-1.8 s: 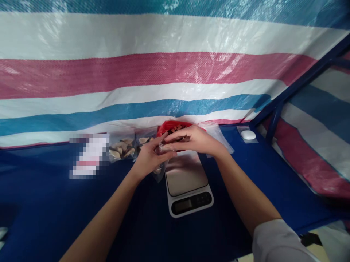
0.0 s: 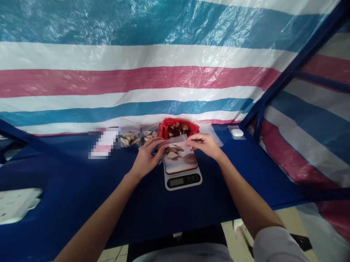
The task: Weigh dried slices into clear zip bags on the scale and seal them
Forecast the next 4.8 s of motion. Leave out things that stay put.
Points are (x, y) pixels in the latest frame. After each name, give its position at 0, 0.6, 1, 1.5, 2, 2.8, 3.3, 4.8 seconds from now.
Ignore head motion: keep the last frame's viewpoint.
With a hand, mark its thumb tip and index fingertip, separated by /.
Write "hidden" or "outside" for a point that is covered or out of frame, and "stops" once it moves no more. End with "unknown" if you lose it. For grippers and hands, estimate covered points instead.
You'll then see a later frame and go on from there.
left hand: (165, 147)/(166, 142) (169, 157)/(170, 146) (165, 156)/(166, 145) (159, 165)/(159, 153) (159, 165)/(158, 153) (159, 164)/(158, 153) (160, 159)/(161, 150) (183, 131)/(186, 131)
right hand: (187, 143)/(186, 143) (198, 144)/(196, 145) (204, 140)/(202, 140) (204, 155)/(201, 147) (203, 156)/(200, 146) (203, 155)/(200, 147) (207, 149)/(202, 143) (190, 133)/(187, 132)

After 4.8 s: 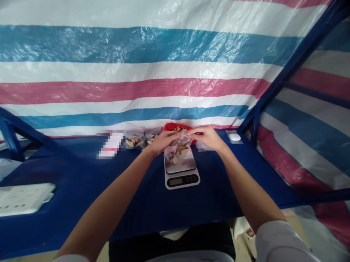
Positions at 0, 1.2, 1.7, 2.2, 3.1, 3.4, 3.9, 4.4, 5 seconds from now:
clear zip bag of dried slices: (178, 149) (180, 155) stops
left hand: (183, 134)/(186, 135) (172, 138)/(172, 140) (170, 139)/(170, 142) (170, 141)/(170, 142) (170, 140)/(169, 142) (169, 140)/(169, 142) (171, 141)/(171, 144) (170, 141)/(170, 143) (173, 142)/(172, 144)

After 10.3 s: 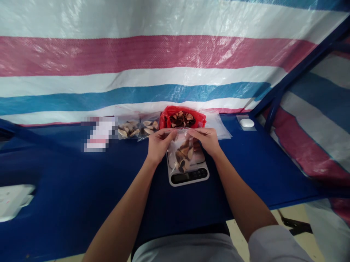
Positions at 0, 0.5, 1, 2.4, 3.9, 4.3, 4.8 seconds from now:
clear zip bag of dried slices: (185, 151) (186, 152) (185, 152) (181, 143) (131, 124) (134, 128) (135, 129)
left hand: (178, 132)/(177, 132) (180, 134)/(179, 133) (177, 133)/(176, 133) (169, 122)/(170, 125) (114, 127)/(124, 113) (128, 132)/(132, 120) (124, 129)/(132, 119)
right hand: (189, 131)/(187, 135) (186, 133)/(186, 133) (186, 132)/(185, 133) (187, 132)/(185, 128) (142, 118)/(139, 116) (142, 140)/(139, 131) (143, 140)/(138, 129)

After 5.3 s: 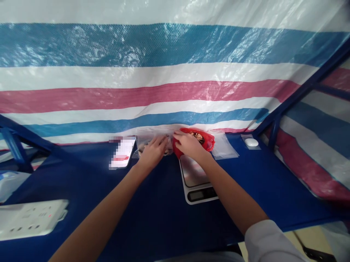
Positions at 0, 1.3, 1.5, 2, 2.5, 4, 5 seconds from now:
clear zip bag of dried slices: (165, 143) (156, 146) (163, 144) (165, 140) stops
left hand: (165, 146)/(171, 138) (153, 146)/(154, 139) (162, 150)/(162, 143) (177, 168)/(176, 159) (177, 171)/(174, 159) unknown
right hand: (176, 142)/(170, 139) (160, 148)/(158, 142) (175, 149)/(170, 144) (217, 162)/(215, 154) (216, 165)/(214, 155) (218, 149)/(217, 148) (220, 149)/(219, 148)

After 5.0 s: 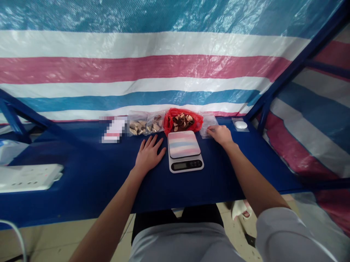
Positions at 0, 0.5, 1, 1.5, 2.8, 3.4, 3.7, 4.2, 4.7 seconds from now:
empty clear zip bag: (208, 127) (208, 126) (209, 126) (185, 134) (162, 138) (169, 133) (170, 134) stops
left hand: (164, 148)/(162, 138) (164, 148)/(162, 139) (169, 140)/(170, 134) (181, 124)/(184, 127) (163, 129)/(165, 121) (171, 119)/(169, 126) (174, 114)/(173, 127) (174, 121)/(172, 127) (176, 122)/(173, 128)
right hand: (208, 130)/(208, 130) (209, 126)/(209, 126) (207, 121)/(205, 121) (193, 124)/(191, 123) (171, 123)/(170, 122) (176, 120)/(175, 121) (176, 122)/(173, 124) (175, 124)/(173, 126) (177, 125)/(176, 128)

